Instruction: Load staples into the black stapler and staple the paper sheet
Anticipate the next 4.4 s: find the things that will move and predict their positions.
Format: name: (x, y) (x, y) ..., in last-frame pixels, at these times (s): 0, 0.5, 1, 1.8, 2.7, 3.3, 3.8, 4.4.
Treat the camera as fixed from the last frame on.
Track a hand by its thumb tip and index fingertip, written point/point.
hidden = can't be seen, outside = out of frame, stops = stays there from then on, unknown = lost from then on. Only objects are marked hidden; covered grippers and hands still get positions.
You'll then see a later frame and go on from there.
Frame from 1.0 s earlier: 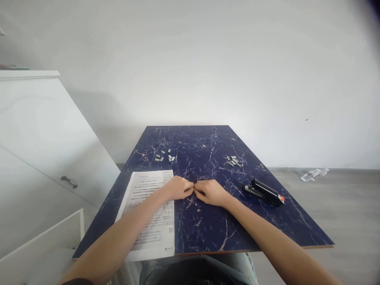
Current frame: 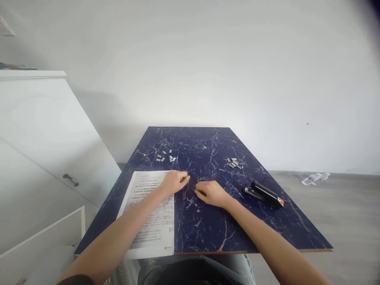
black stapler with orange button: (265, 195) (265, 195) (265, 195) (259, 190) (201, 171) stops
left hand: (189, 177)/(182, 183) (188, 175)/(181, 182) (188, 178)/(181, 184) (189, 179)/(181, 184) (186, 174)/(179, 180) (184, 172)/(184, 175) (175, 162)/(178, 166) (192, 176)/(192, 169)
right hand: (197, 191)/(202, 195) (197, 191)/(202, 195) (207, 186)/(208, 189) (260, 194)/(262, 187) (209, 168)/(206, 162) (212, 166)/(208, 166) (211, 166)/(207, 167) (206, 167)/(205, 166)

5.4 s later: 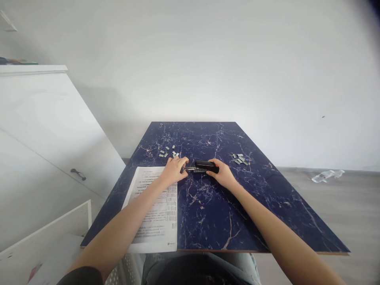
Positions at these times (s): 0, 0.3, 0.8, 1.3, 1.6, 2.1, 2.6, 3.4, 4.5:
small silver staple strip: (162, 155) (166, 155) (173, 155) (181, 155) (186, 163) (188, 167) (189, 167) hidden hidden
left hand: (184, 171)/(189, 166) (174, 159)/(174, 157) (161, 158)/(163, 158) (179, 157)/(183, 154) (187, 164)/(188, 161) (190, 168)/(190, 167) (189, 167)/(189, 167) (189, 169)/(190, 168) (186, 171)/(188, 167)

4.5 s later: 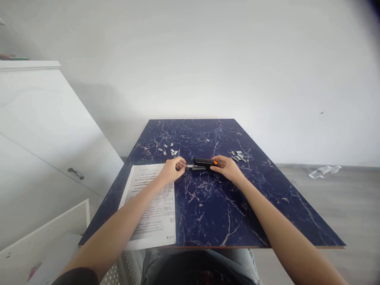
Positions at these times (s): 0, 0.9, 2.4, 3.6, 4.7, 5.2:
black stapler with orange button: (204, 164) (204, 164) (203, 164) (203, 163) (257, 175) (265, 187)
left hand: (185, 169)/(187, 165) (189, 171)/(192, 166) (189, 171)/(192, 167) (183, 165)/(187, 164) (180, 167)/(185, 168) (176, 166)/(181, 166)
right hand: (211, 168)/(211, 161) (216, 160)/(213, 161) (215, 161)/(213, 161) (207, 166)/(204, 157) (259, 178)/(259, 169) (266, 191)/(268, 180)

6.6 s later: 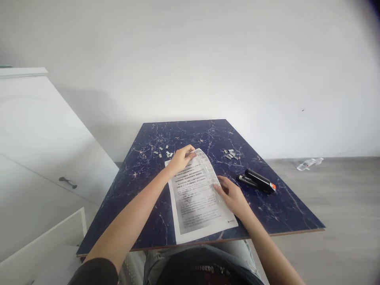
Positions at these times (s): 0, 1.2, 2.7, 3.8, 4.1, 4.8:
black stapler with orange button: (258, 181) (258, 181) (241, 181) (224, 183) stops
printed white paper: (197, 195) (185, 175) (189, 167) (191, 172) stops
right hand: (215, 185)/(214, 180) (206, 154)/(204, 154) (241, 181)/(238, 175) (225, 176)/(222, 178) stops

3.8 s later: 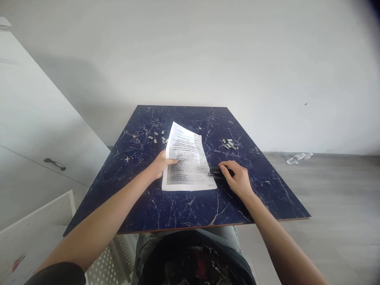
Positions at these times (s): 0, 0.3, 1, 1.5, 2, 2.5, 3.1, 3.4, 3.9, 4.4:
right hand: (223, 166)/(219, 167) (223, 164)/(222, 168) (220, 165)/(221, 169) (220, 165)/(221, 168) (219, 166)/(221, 168) (217, 165)/(216, 167) (212, 157)/(211, 163) (212, 159)/(212, 164) (210, 161)/(210, 164) (216, 155)/(214, 162)

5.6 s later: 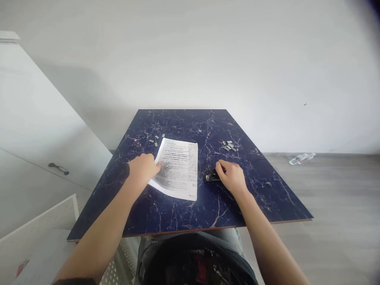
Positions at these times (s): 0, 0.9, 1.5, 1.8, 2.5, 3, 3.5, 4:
black stapler with orange button: (217, 177) (216, 177) (216, 177) (222, 177) (202, 158) (197, 154) stops
printed white paper: (176, 168) (162, 194) (147, 200) stops
left hand: (162, 164)/(154, 167) (166, 187)/(168, 180) (150, 195)/(164, 168) (152, 190)/(163, 168) (184, 167)/(188, 162) (184, 162)/(183, 156) stops
right hand: (218, 164)/(222, 173) (219, 164)/(221, 173) (217, 163)/(220, 173) (223, 175)/(222, 165) (211, 162)/(209, 160) (204, 158)/(202, 152) (206, 155)/(204, 150) (208, 149)/(205, 151)

